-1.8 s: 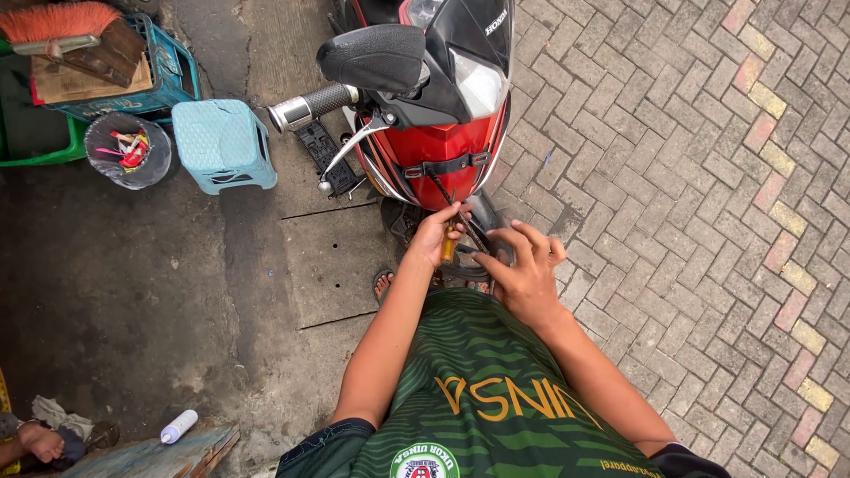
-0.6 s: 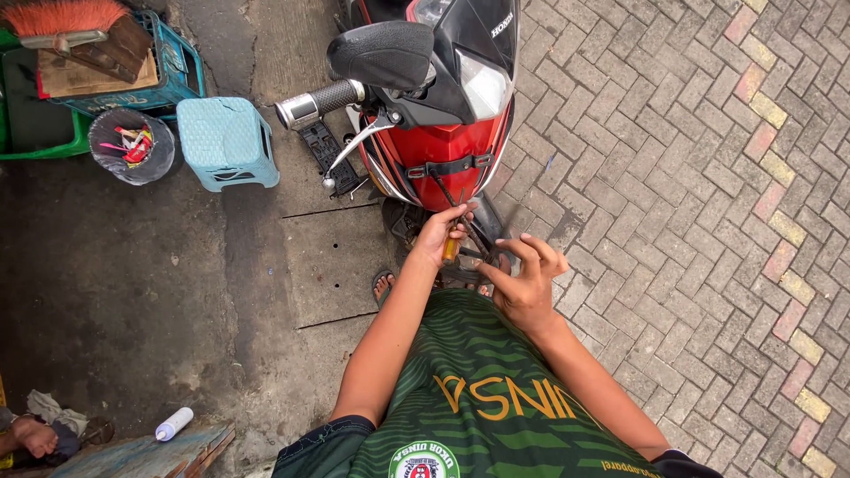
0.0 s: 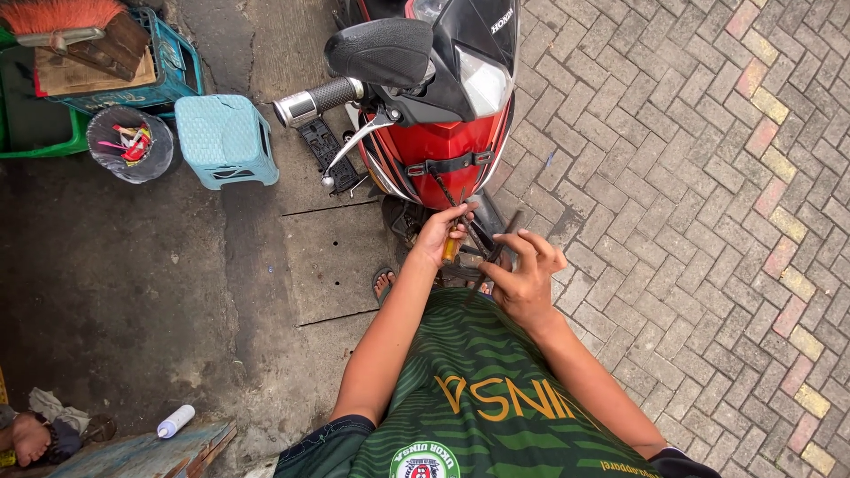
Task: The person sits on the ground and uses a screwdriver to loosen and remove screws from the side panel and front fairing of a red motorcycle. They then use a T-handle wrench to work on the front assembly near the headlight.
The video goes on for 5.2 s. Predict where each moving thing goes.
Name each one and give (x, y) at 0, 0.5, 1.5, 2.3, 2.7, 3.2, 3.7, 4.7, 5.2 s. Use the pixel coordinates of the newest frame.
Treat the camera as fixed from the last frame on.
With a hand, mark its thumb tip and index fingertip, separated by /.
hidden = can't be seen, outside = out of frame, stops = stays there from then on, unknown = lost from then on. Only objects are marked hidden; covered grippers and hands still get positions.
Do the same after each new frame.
left hand: (465, 204)/(476, 204) (464, 202)/(475, 202) (464, 207)/(474, 205) (466, 207)/(477, 206) (465, 208)/(476, 206) (464, 207)/(474, 204) (463, 207)/(475, 205) (462, 208)/(476, 203) (436, 197)/(454, 202)
right hand: (505, 255)/(483, 268) (500, 259)/(474, 260) (503, 269)/(487, 262) (500, 265)/(476, 270) (479, 270)/(475, 252) (473, 271)/(491, 239) (489, 266)/(492, 248) (477, 274)/(496, 248) (485, 248)/(478, 246)

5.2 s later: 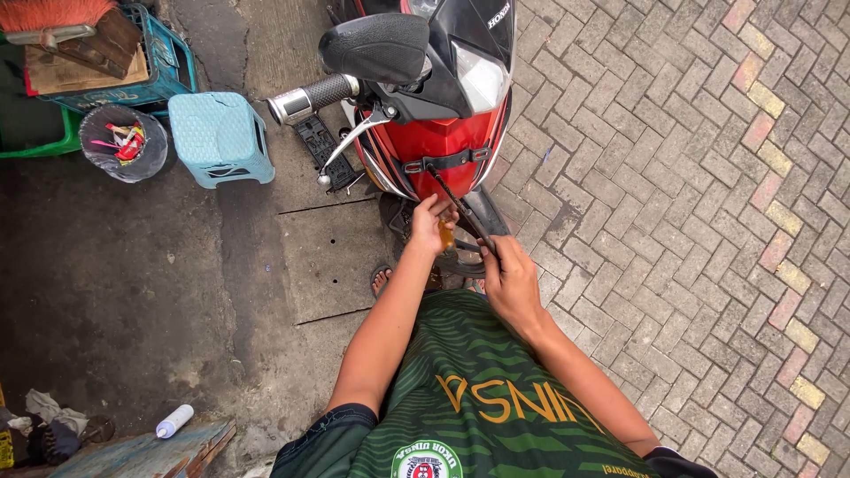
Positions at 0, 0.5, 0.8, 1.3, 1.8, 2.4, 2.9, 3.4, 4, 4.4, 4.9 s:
metal T-handle wrench: (471, 223) (496, 224) (534, 225) (538, 227) (538, 234) (538, 233) (538, 231) (538, 230) (536, 229) (524, 213) (511, 205)
yellow-handled screwdriver: (444, 228) (451, 210) (454, 224) (443, 231) (434, 205) (439, 202) stops
left hand: (435, 195)/(453, 199) (443, 184)/(444, 187) (435, 204)/(425, 202) (427, 193)/(441, 203) (438, 169)/(434, 176) (432, 166)/(437, 173) (427, 171)/(442, 169) (434, 168)/(434, 175) (434, 163)/(437, 174) (425, 168)/(436, 171) (427, 166)/(442, 170)
right hand: (486, 246)/(478, 244) (522, 252)/(515, 249) (559, 254)/(552, 250) (567, 252)/(560, 246) (568, 263)/(561, 257) (567, 260)/(560, 256) (569, 259)/(562, 254) (568, 259)/(562, 253) (566, 257)/(559, 253) (550, 241)/(543, 237) (538, 234)/(531, 231)

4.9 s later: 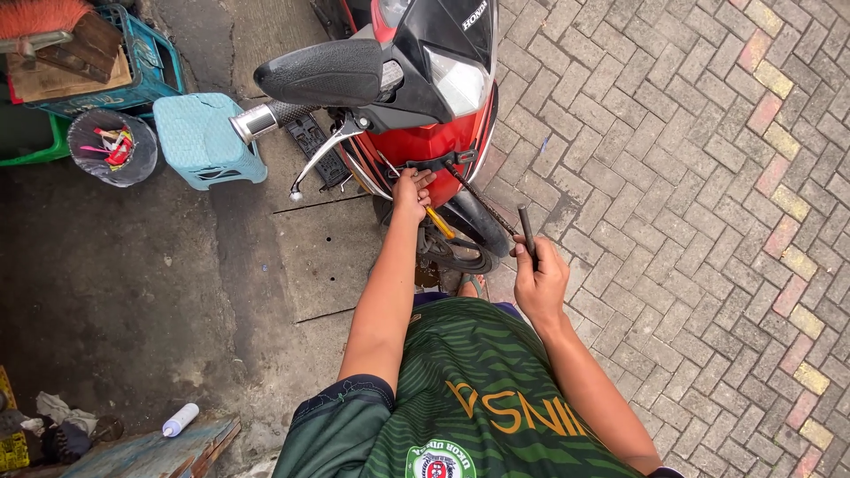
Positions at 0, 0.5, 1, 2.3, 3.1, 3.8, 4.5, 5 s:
yellow-handled screwdriver: (421, 200) (423, 203) (422, 203) (422, 219) (417, 232) (418, 238) (419, 245) (421, 248)
left hand: (414, 168)/(429, 171) (414, 169)/(417, 178) (411, 171)/(425, 173) (423, 189)/(427, 191) (425, 206)/(430, 203) (424, 224)/(429, 206) (423, 216)/(434, 209) (422, 212)/(438, 215)

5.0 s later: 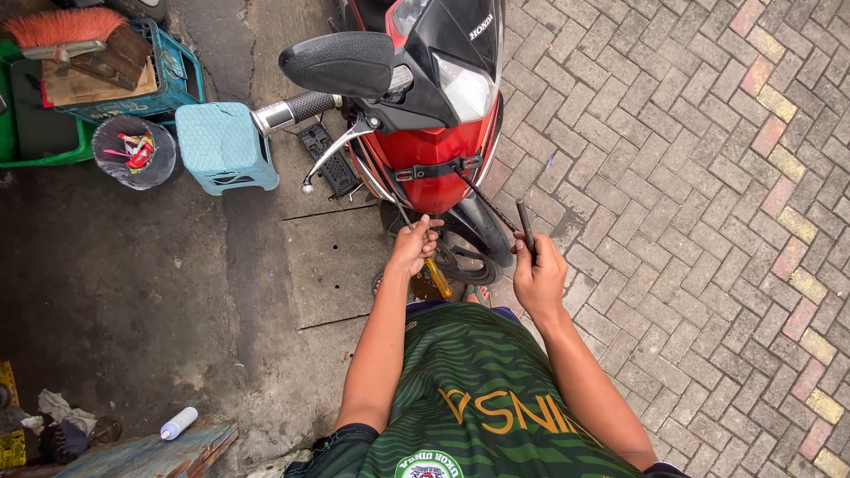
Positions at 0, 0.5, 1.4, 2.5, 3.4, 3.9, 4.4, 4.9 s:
metal T-handle wrench: (498, 214) (497, 214) (495, 218) (479, 222) stops
yellow-handled screwdriver: (424, 251) (422, 246) (426, 245) (457, 226) stops
left hand: (426, 216)/(441, 220) (422, 219)/(434, 210) (421, 209)/(432, 223) (468, 198)/(484, 205) stops
right hand: (522, 242)/(516, 238) (519, 242)/(514, 239) (516, 244)/(510, 242) (481, 251)/(469, 266) (488, 260)/(497, 277) stops

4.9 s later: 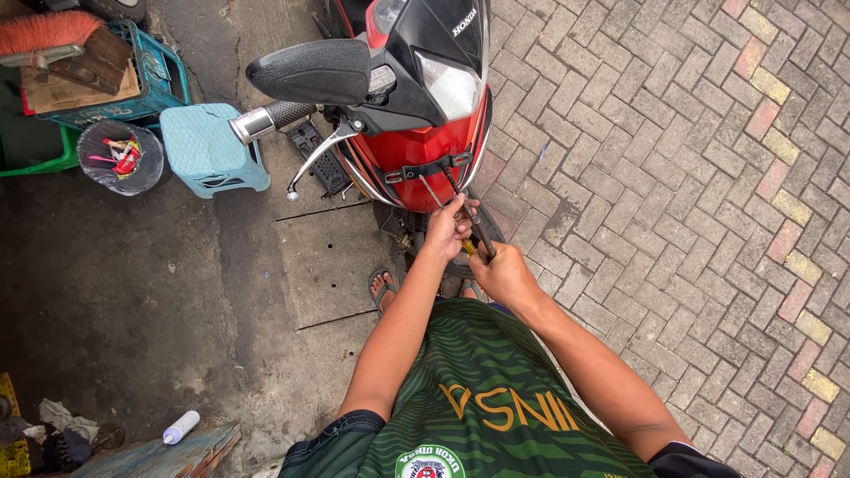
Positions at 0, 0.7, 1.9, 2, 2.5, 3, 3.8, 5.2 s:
metal T-handle wrench: (474, 219) (459, 246) (486, 234) (488, 235) (482, 236) stops
left hand: (461, 194)/(476, 201) (450, 207)/(465, 213) (474, 207)/(488, 207) (475, 201)/(489, 202) (475, 202)/(490, 208) (473, 202)/(487, 206) (476, 200)/(490, 206) (465, 195)/(480, 207)
right hand: (479, 260)/(487, 273) (460, 286)/(468, 291) (503, 271)/(490, 273) (507, 271)/(490, 280) (503, 281)/(490, 266) (503, 269)/(508, 284) (501, 273)/(508, 254) (488, 265)/(484, 257)

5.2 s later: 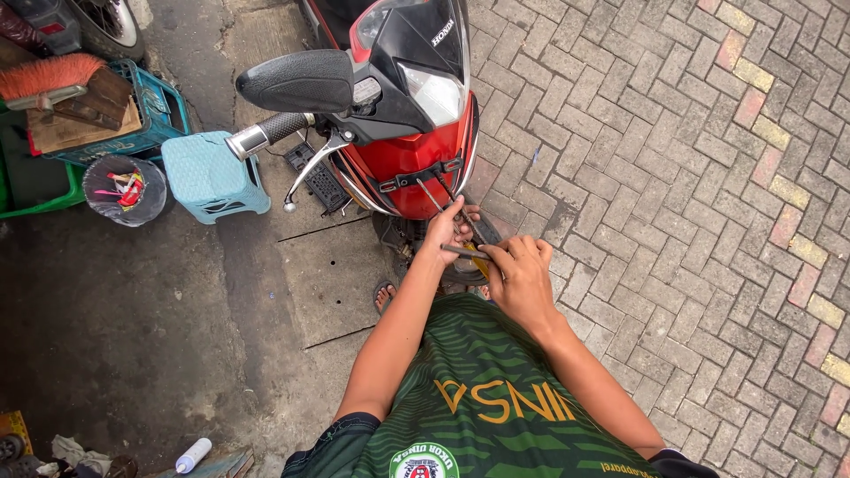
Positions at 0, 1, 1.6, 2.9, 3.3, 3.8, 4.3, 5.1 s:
metal T-handle wrench: (478, 234) (482, 233) (493, 230) (481, 214) (480, 222) (487, 219) (539, 222) (535, 226)
yellow-handled screwdriver: (457, 231) (453, 229) (440, 201) (436, 197) (440, 194) (434, 195) stops
left hand: (461, 196)/(476, 207) (448, 197)/(467, 200) (430, 174)/(445, 176) (433, 170)/(439, 174) stops
right hand: (487, 259)/(482, 251) (497, 259)/(487, 252) (486, 264)/(495, 239) (511, 243)/(495, 227) (510, 249)/(492, 255) (513, 253)/(488, 245) (560, 255)/(536, 251) (559, 254)/(536, 250)

